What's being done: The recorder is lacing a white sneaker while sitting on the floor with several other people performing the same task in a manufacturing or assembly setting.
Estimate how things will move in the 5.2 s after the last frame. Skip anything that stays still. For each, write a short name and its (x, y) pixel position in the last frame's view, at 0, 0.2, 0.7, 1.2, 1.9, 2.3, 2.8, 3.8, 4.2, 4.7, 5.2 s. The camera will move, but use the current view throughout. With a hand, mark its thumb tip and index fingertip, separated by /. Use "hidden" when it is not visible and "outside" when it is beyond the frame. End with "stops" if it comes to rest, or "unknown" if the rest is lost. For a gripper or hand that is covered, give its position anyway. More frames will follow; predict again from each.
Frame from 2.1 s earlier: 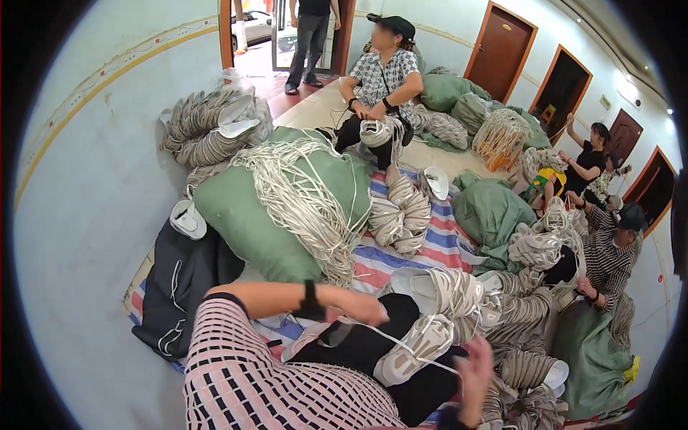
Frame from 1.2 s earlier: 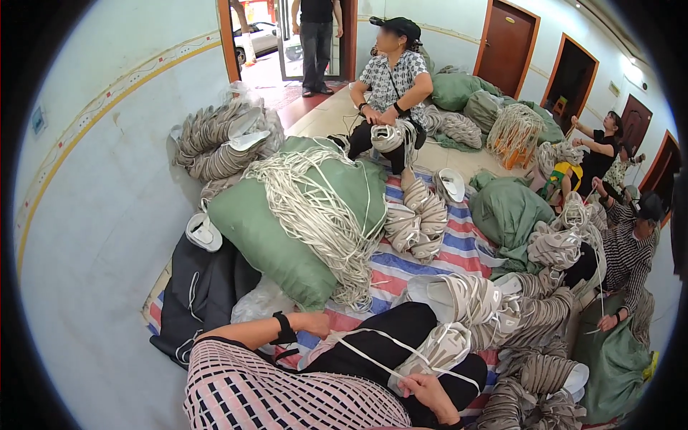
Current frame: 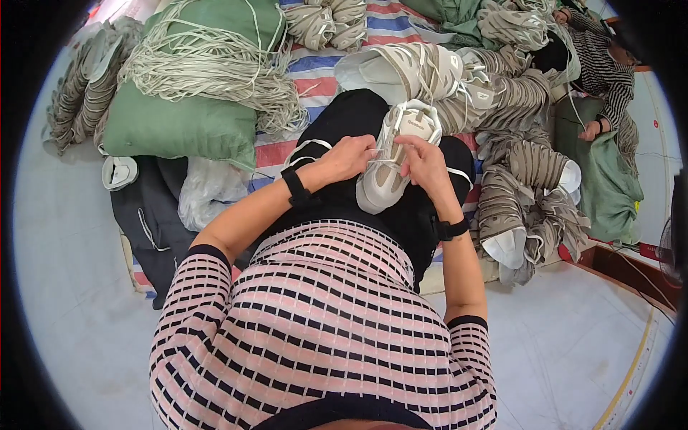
white shoelace: (385, 162) (385, 163) (395, 159) (395, 148) (394, 159) (390, 150) (385, 155) (391, 159) (395, 158) (402, 155) (396, 159)
left hand: (374, 152)/(371, 154) (377, 156)/(374, 157) (380, 164)/(381, 156) (387, 153)/(387, 146) (386, 157)/(387, 142) (379, 149)/(380, 134) (377, 156)/(379, 142) (381, 155)/(372, 154) (381, 156)/(375, 151) stops
right hand: (407, 146)/(396, 139) (403, 149)/(394, 144) (397, 144)/(395, 159) (405, 139)/(395, 141) (412, 159)/(404, 154) (401, 144)/(396, 139) (392, 152)/(391, 149) (398, 170)/(405, 153) (411, 148)/(413, 150) (448, 131)/(455, 139) (421, 168)/(424, 165)

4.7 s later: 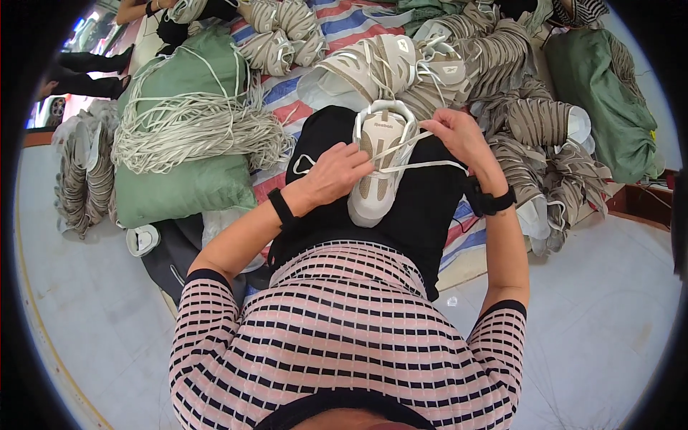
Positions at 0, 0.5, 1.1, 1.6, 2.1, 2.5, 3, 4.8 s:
white shoelace: (385, 163) (378, 170) (379, 170) (381, 171) (375, 173) (380, 166) (383, 166) (366, 168)
left hand: (359, 174)/(362, 170) (363, 171)/(362, 166) (371, 169)/(366, 165) (368, 170)/(362, 166) (357, 173)/(352, 172) (350, 185)/(347, 175) (363, 171)/(367, 160) (131, 178)/(133, 183)
right hand: (424, 123)/(437, 129) (404, 173)/(407, 169) (395, 178)/(395, 169) (405, 174)/(408, 174) (400, 157)/(397, 150) (528, 78)/(520, 68) (567, 76)/(571, 78) (525, 208)/(520, 203)

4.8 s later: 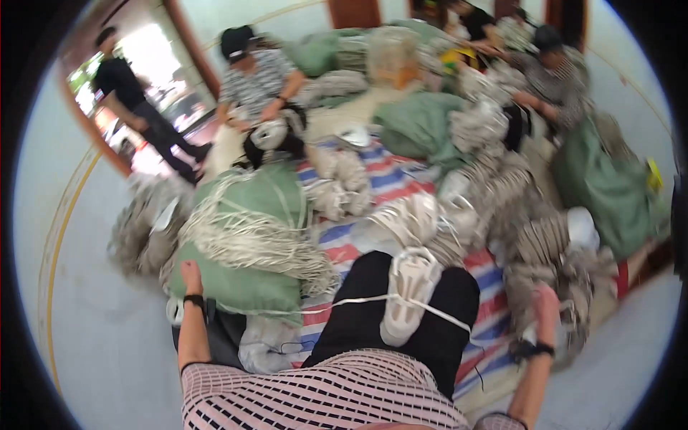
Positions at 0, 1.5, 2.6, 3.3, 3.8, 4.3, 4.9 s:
white shoelace: (404, 300) (412, 305) (415, 304) (389, 301) (412, 303) (410, 298) (381, 276)
left hand: (200, 251)/(201, 256) (409, 305)/(415, 300) (414, 298)/(418, 296) (195, 157)/(197, 152) (405, 301)/(415, 294) (402, 268)/(409, 263) (347, 228)/(342, 245)
right hand: (545, 324)/(540, 322) (421, 306)/(427, 288) (424, 305)/(425, 296) (421, 303)/(420, 300) (436, 309)/(428, 300) (435, 307)/(427, 300) (384, 290)/(385, 297)

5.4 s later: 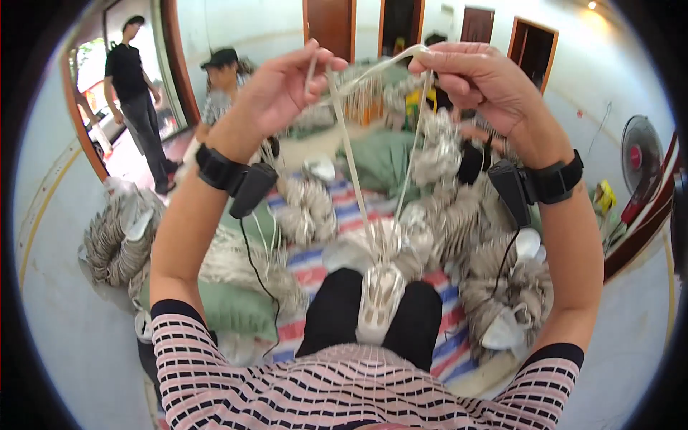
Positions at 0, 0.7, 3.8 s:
white shoelace: (376, 253) (395, 226) (367, 297)
left hand: (308, 43)/(328, 57) outside unknown
right hand: (430, 58)/(417, 68) outside (384, 311)/(387, 311)

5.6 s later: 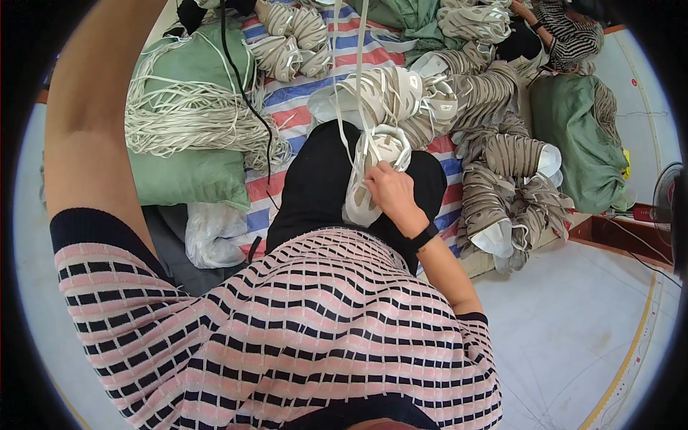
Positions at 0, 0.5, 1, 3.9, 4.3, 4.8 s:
white and beige sneaker: (373, 177) (373, 179) (357, 168) (374, 183) (366, 182) (380, 177)
white shoelace: (360, 161) (374, 155) (367, 125) (407, 168) (368, 180) (376, 176)

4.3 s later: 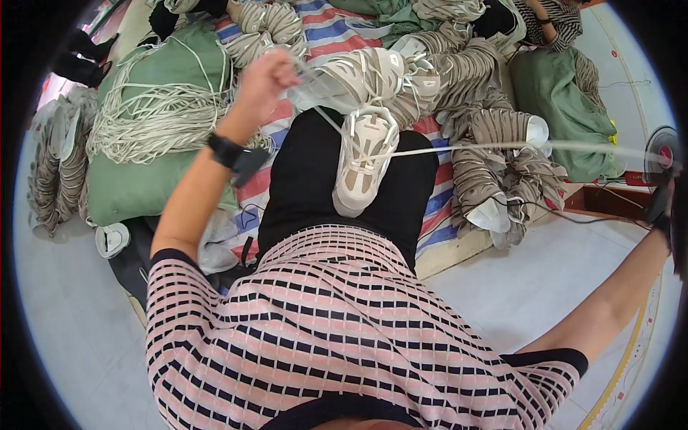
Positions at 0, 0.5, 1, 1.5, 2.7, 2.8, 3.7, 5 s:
white and beige sneaker: (364, 161) (380, 157) stops
left hand: (283, 52)/(286, 60) (254, 102)/(263, 100) (325, 140)/(322, 147) (319, 170)/(323, 150) (358, 157)/(357, 156) (357, 158)/(357, 157) (359, 157)/(361, 142) (362, 172)/(361, 149)
right hand: (662, 176)/(659, 180) (532, 177)/(537, 169) (360, 168)/(360, 176) (356, 176)/(357, 182) (375, 156)/(372, 152) (374, 156)/(372, 153) (372, 156)/(370, 154) (422, 122)/(424, 122)

